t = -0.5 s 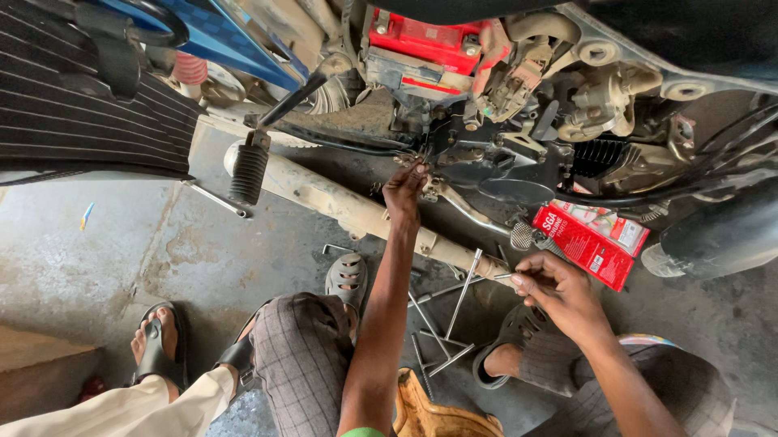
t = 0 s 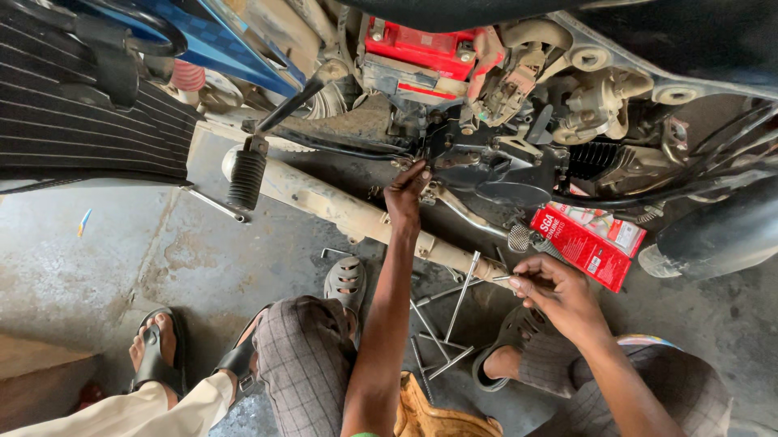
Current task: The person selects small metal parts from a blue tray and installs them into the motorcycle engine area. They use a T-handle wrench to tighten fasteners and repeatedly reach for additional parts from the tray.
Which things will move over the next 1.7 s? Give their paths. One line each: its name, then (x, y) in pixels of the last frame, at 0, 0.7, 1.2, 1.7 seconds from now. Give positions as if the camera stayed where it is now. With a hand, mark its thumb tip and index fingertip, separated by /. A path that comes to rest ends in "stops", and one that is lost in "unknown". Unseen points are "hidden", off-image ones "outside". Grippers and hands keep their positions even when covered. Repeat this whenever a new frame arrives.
left hand: (428, 169)/(423, 156) (425, 154)/(424, 160) (423, 155)/(423, 155) (416, 221)/(415, 242)
right hand: (517, 282)/(517, 274) (519, 281)/(518, 275) (522, 275)/(522, 267) (676, 424)/(686, 417)

